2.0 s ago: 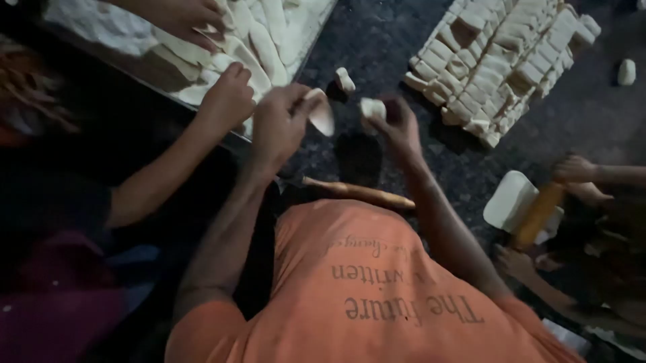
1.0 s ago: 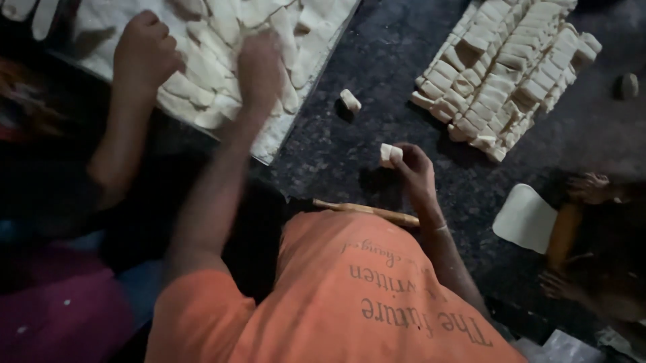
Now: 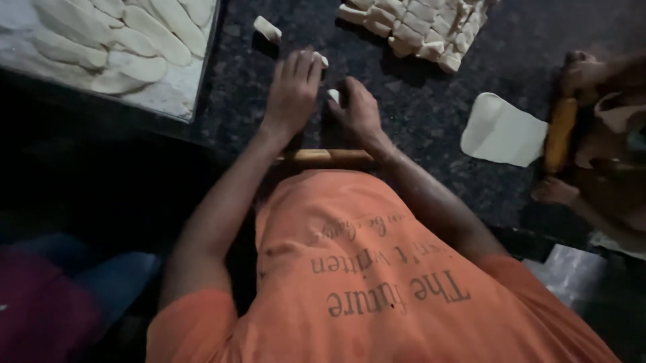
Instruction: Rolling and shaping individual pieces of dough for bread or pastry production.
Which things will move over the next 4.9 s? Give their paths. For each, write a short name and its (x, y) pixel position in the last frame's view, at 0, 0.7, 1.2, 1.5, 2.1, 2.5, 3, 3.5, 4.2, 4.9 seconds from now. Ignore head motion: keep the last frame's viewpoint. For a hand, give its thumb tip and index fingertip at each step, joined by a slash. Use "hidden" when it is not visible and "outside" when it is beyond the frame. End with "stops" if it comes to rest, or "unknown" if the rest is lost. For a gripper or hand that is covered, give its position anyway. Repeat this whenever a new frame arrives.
thin wooden rolling pin: (328, 157) (334, 101) (335, 159) (335, 159) (335, 159) (343, 112) (338, 142) (330, 146) (330, 146) (330, 128)
small dough piece: (333, 97) (345, 121) (345, 121) (317, 121) hidden hidden hidden hidden hidden hidden
small dough piece: (320, 59) (320, 55) (320, 55) (320, 55) (347, 107) (347, 106) (347, 106) (312, 111) hidden hidden
small dough piece: (268, 29) (268, 29) (268, 29) (268, 29) (268, 29) (268, 29) (268, 29) (268, 29) (320, 98) (333, 100)
left hand: (314, 83)/(317, 57) (312, 117)/(299, 85) (327, 138)/(316, 128) (307, 104)/(304, 99) (302, 156)/(305, 129) (320, 125)/(312, 114) (326, 156)/(311, 129) (308, 94)/(298, 90) (71, 7)/(77, 12) (305, 145)/(300, 125)
right hand: (330, 100)/(340, 89) (371, 59)/(378, 44) (347, 111)/(356, 97) (319, 87)/(322, 70) (339, 119)/(357, 108) (371, 83)/(381, 80) (371, 116)/(373, 113) (313, 72)/(311, 58) (323, 107)/(328, 95) (337, 100)/(354, 83)

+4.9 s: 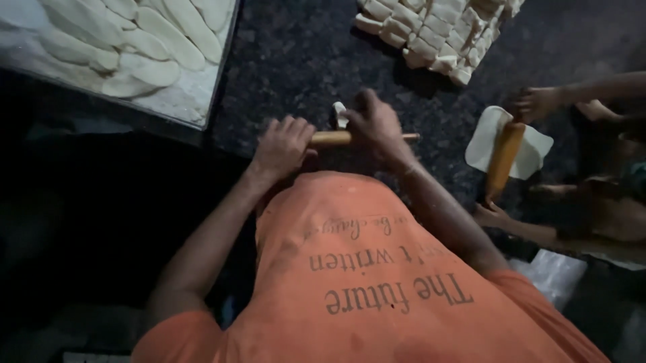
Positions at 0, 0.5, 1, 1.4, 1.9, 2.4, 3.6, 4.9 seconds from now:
thin wooden rolling pin: (338, 138) (341, 130) (355, 165) (349, 147) (348, 165) (345, 162) (367, 144) (319, 165)
small dough piece: (340, 114) (340, 114) (360, 136) (191, 65) (219, 98) hidden hidden hidden
left hand: (313, 154)/(309, 134) (326, 151)/(310, 118) (342, 108)/(333, 90) (210, 59)/(197, 62) (205, 68)/(204, 73) (193, 47)/(199, 47) (334, 141)/(339, 127) (302, 96)/(304, 78)
right hand: (346, 112)/(363, 96) (376, 103)/(381, 89) (348, 94)/(349, 95) (353, 128)/(357, 122) (343, 154)/(342, 145) (342, 150)/(344, 140) outside (337, 115)/(346, 103)

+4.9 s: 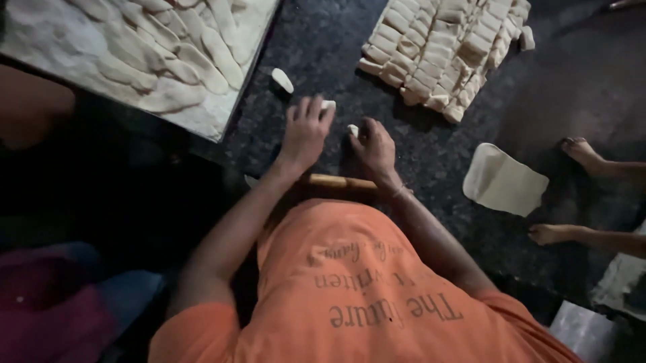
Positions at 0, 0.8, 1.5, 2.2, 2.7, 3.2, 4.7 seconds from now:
thin wooden rolling pin: (335, 183) (349, 132) (355, 190) (356, 187) (348, 135) (352, 185) (356, 137)
small dough piece: (353, 130) (356, 150) (355, 166) hidden hidden hidden hidden
small dough piece: (327, 105) (339, 109) (339, 109) (364, 138) (362, 140) (362, 140) hidden
left hand: (323, 117)/(326, 101) (334, 147)/(323, 117) (342, 145)/(339, 136) (336, 189)/(338, 172) (329, 149)/(324, 117) (340, 176)/(330, 165) (344, 148)/(341, 117)
right hand: (354, 136)/(363, 125) (386, 96)/(391, 86) (355, 143)/(355, 133) (358, 146)/(373, 131) (383, 112)/(389, 101) (378, 156)/(383, 150) (396, 109)/(402, 107)

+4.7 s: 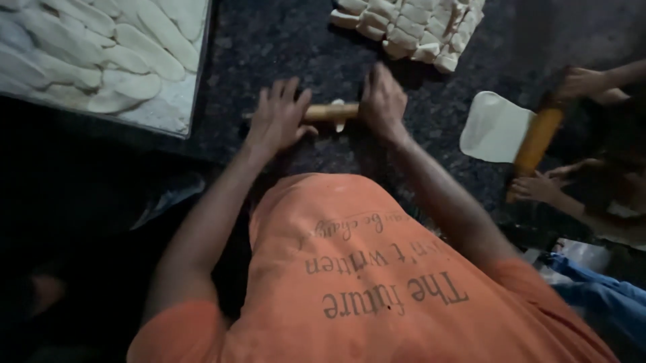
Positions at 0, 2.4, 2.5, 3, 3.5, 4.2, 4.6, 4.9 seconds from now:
thin wooden rolling pin: (327, 112) (327, 151) (337, 161) (337, 161) (337, 161) (346, 122) (355, 147) (349, 163)
row of cut dough pieces: hidden hidden (376, 21) (361, 98) (298, 46) (308, 47) stops
small dough piece: hidden hidden hidden hidden (363, 93) (363, 117) (363, 117) (359, 127)
left hand: (314, 128)/(304, 94) (330, 147)/(337, 132) (338, 120)/(340, 101) (358, 109)/(361, 84) (317, 77)/(327, 62) (336, 134)/(325, 109) (345, 162)/(332, 138) (338, 129)/(330, 108)

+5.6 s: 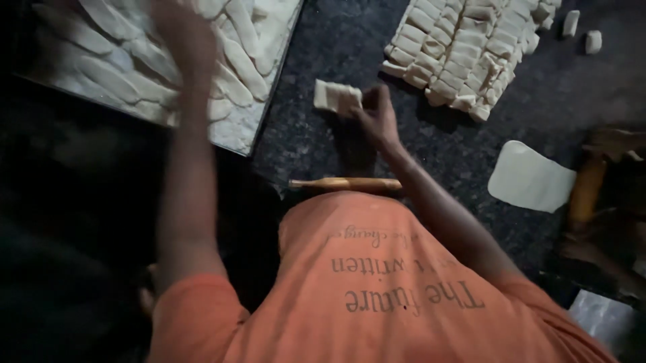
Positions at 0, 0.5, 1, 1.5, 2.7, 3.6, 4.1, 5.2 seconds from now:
thin wooden rolling pin: (351, 184) (351, 184) (367, 180) (366, 127) (351, 189) (364, 187) (365, 143) (362, 177)
row of cut dough pieces: (336, 98) (367, 112) (352, 86) (352, 86) (337, 87) (331, 82) stops
small dough piece: hidden (394, 131) (376, 148) (372, 147) hidden hidden hidden hidden
small dough piece: hidden hidden hidden hidden hidden (373, 146) (374, 147) (323, 122)
left hand: (248, 38)/(235, 12) (361, 116)/(363, 109) (341, 189)/(350, 168) (350, 144)/(341, 115) (220, 44)/(211, 39) (339, 186)/(349, 168) (347, 155)/(342, 128) (327, 128)/(322, 124)
right hand: (353, 107)/(365, 95) (389, 136)/(389, 132) (369, 156)/(383, 135) (396, 94)/(408, 79) (347, 93)/(364, 81) (368, 151)/(381, 143) (397, 110)/(406, 100) (337, 82)/(349, 73)

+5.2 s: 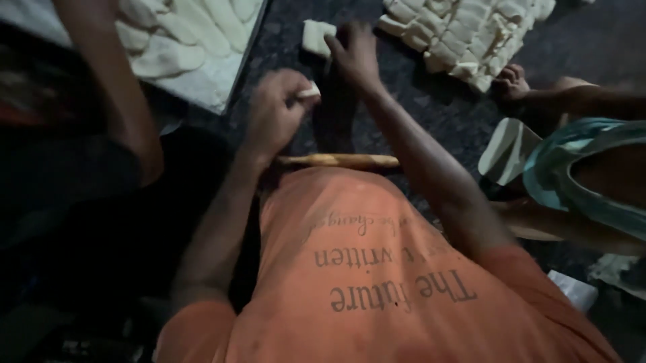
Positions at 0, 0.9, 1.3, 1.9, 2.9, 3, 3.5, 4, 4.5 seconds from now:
thin wooden rolling pin: (338, 160) (338, 160) (338, 160) (369, 136) (364, 109) (367, 124) (376, 168) (361, 152) (361, 152)
row of cut dough pieces: (318, 38) (324, 98) (342, 68) (349, 54) (349, 54) (349, 54) (349, 54) (349, 54) hidden
small dough piece: hidden (338, 97) (377, 91) (384, 126) (384, 126) (384, 126) (385, 128) (350, 116) hidden
left hand: (313, 100)/(308, 95) (322, 104)/(313, 88) (328, 81)/(329, 63) (336, 152)/(338, 132) (336, 124)/(329, 104) (340, 138)/(331, 118) (348, 176)/(356, 166) (327, 105)/(328, 100) (255, 78)/(251, 58)
right hand: (326, 43)/(340, 33) (339, 109)/(338, 93) (373, 105)/(380, 89) (372, 118)/(387, 105) (385, 76)/(392, 74) (389, 94)/(395, 91) (378, 128)/(387, 112) (343, 99)/(343, 86) (340, 81)/(347, 69)

